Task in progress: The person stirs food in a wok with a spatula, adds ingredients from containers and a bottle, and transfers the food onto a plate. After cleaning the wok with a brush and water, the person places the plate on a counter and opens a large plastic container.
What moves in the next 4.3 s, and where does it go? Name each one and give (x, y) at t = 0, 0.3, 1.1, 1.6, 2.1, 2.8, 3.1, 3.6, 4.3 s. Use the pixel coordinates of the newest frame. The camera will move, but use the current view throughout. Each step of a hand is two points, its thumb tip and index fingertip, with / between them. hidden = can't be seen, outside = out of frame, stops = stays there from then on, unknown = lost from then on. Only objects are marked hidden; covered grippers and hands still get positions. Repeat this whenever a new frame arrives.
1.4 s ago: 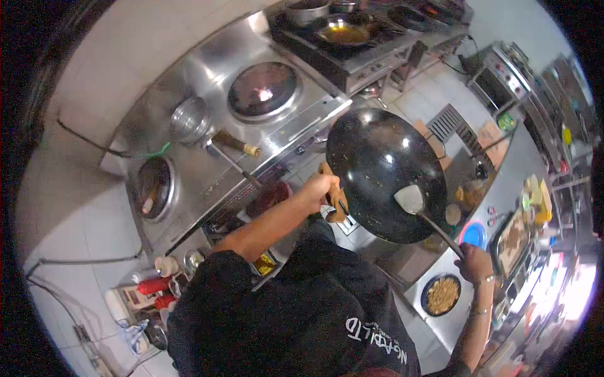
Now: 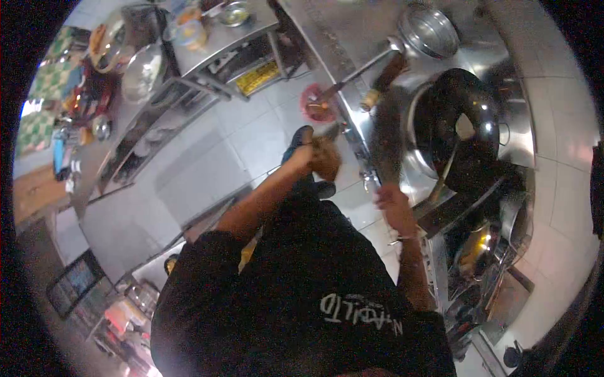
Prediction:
brown cloth: (326, 156) (322, 149) (350, 159) (329, 134) (335, 131) (343, 163) (372, 162) (262, 112) (290, 69)
long metal ladle: (359, 71) (359, 71) (413, 41) (424, 34) (445, 33) (491, 172) (476, 188) (459, 55) (451, 36)
left hand: (326, 144)/(327, 156) (340, 150)/(340, 159) (361, 165)/(356, 168) (337, 132)/(341, 141) (347, 132)/(346, 134) (347, 149)/(352, 155) (368, 138)/(378, 147) (244, 100)/(261, 99) (285, 59)/(295, 58)
right hand: (385, 196)/(381, 186) (321, 130)/(333, 116) (394, 48)/(395, 50) (426, 41)/(423, 41) (459, 48)/(457, 45) (496, 198)/(489, 190) (466, 211)/(463, 210) (443, 68)/(439, 70) (450, 40)/(449, 40)

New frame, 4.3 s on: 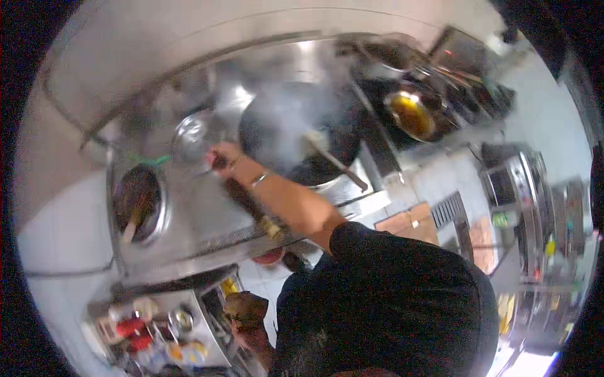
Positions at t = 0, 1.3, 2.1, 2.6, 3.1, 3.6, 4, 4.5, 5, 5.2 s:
long metal spatula: (335, 161) (335, 161) (335, 161) (317, 151) (306, 174) (292, 166) (290, 173) (277, 203) (233, 249) (223, 220)
brown cloth: (245, 308) (258, 280) (297, 223) (318, 178) (304, 203) (290, 210) (284, 210) (264, 235) (239, 300) (229, 259)
long metal ladle: (206, 146) (254, 195) (260, 192) stops
bamboo wok brush: (253, 207) (253, 207) (271, 174) (334, 127) (311, 150) (333, 123) (317, 137) (308, 145) (329, 129) (289, 133)
left hand: (238, 314)/(235, 301) (248, 280)/(252, 273) (347, 204)/(354, 198) (305, 182)/(316, 174) (289, 210)/(302, 198) (282, 216)/(290, 210) (294, 229)/(282, 222) (273, 255)/(262, 245) (249, 311)/(236, 301) (239, 272)/(228, 268)
right hand: (211, 148)/(211, 150) (273, 225)/(269, 200) (318, 209)/(316, 184) (350, 130)/(351, 127) (324, 148)/(326, 142) (348, 120)/(353, 113) (335, 140)/(339, 136) (325, 150)/(331, 146) (343, 134)/(348, 132) (303, 143)/(307, 140)

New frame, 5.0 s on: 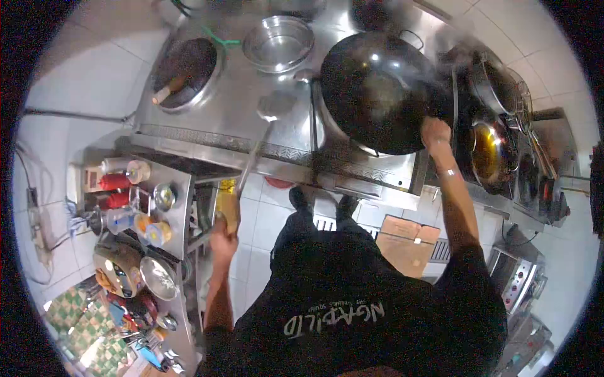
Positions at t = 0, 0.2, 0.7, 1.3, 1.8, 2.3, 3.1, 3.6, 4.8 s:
black wok: (382, 93) (382, 93) (382, 93) (382, 93) (383, 96) (382, 107) (394, 123) (380, 113) (384, 116)
long metal spatula: (252, 158) (259, 126) (263, 129) stops
brown cloth: (227, 209) (240, 164) (297, 153) (279, 199) (407, 161) (393, 180) (371, 235) (359, 252) (380, 189)
long metal ladle: (313, 123) (313, 123) (310, 120) (290, 129) (287, 135) stops
bamboo wok brush: (412, 108) (369, 85) (378, 102) (374, 98) (430, 154) (462, 166) (476, 148) (437, 108) (406, 88)
left hand: (231, 224)/(225, 209) (244, 182)/(236, 173) (299, 166)/(288, 155) (268, 190)/(267, 187) (366, 139)/(369, 140) (363, 152)/(361, 149) (371, 184)/(372, 182) (370, 191)/(378, 183) (360, 148)/(365, 149)
right hand: (421, 122)/(426, 124) (380, 104)/(385, 103) (368, 122)/(376, 121) (373, 115)/(377, 113) (437, 176)/(439, 165) (462, 167)/(466, 163) (494, 149)/(499, 144) (459, 106)/(456, 98) (413, 114)/(410, 99)

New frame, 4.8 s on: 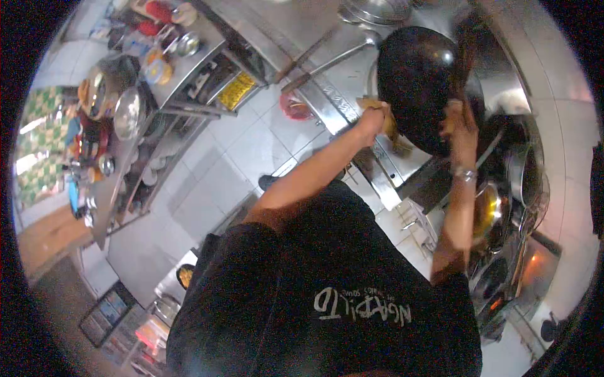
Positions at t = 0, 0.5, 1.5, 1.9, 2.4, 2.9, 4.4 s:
black wok: (427, 90) (399, 100) (399, 100) (399, 100) (399, 100) (399, 100) hidden
brown cloth: (387, 123) (206, 198) (207, 179) (419, 125) (424, 135) (326, 98) hidden
bamboo wok brush: (460, 80) (357, 86) (362, 85) (362, 85) (362, 85) (362, 85) hidden
black plate of fried rice: (186, 276) (186, 276) (186, 276) (186, 276) (186, 276) (186, 276) (187, 289)
left hand: (385, 108)/(388, 112) (238, 181)/(242, 178) (225, 173)/(233, 173) (389, 122)/(390, 110) (388, 126)/(401, 113) (259, 217)/(270, 197) (209, 281)/(212, 281)
right hand: (452, 108)/(456, 99) (351, 107)/(361, 95) (245, 347)/(243, 332) (368, 349)/(354, 336) (444, 297)/(422, 299) (290, 270)/(298, 285) (179, 250)/(175, 258)

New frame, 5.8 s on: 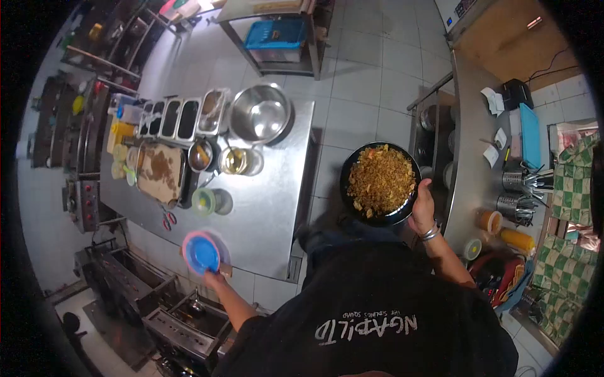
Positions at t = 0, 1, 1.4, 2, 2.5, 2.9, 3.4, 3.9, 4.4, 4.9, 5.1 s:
black plate of fried rice: (380, 183) (424, 12) (428, 10) outside outside outside outside stops
stacked blue and pink plastic bowls: (202, 254) outside outside outside outside stops
left hand: (204, 262)/(201, 260) outside outside outside outside outside outside outside outside outside unknown
right hand: (427, 177)/(409, 176) (454, 24)/(441, 28) (443, 18)/(448, 18) outside outside outside outside outside unknown

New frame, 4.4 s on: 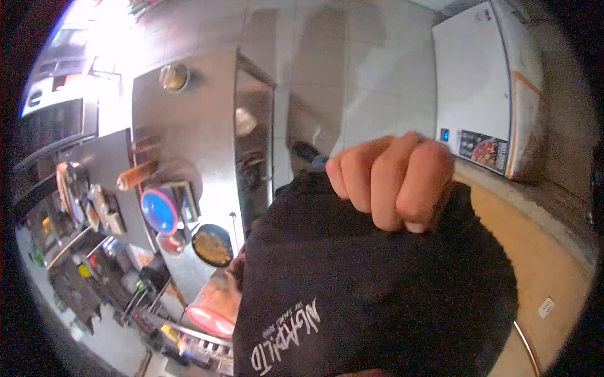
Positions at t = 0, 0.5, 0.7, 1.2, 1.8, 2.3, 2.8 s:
left hand: (220, 284)/(224, 261) (242, 301)/(247, 281) unknown
right hand: (436, 279)/(385, 257) (313, 299)/(281, 285) (261, 293)/(246, 284) (231, 299)/(226, 296) (248, 336)/(240, 333) (247, 372)/(239, 366) outside/(231, 376)

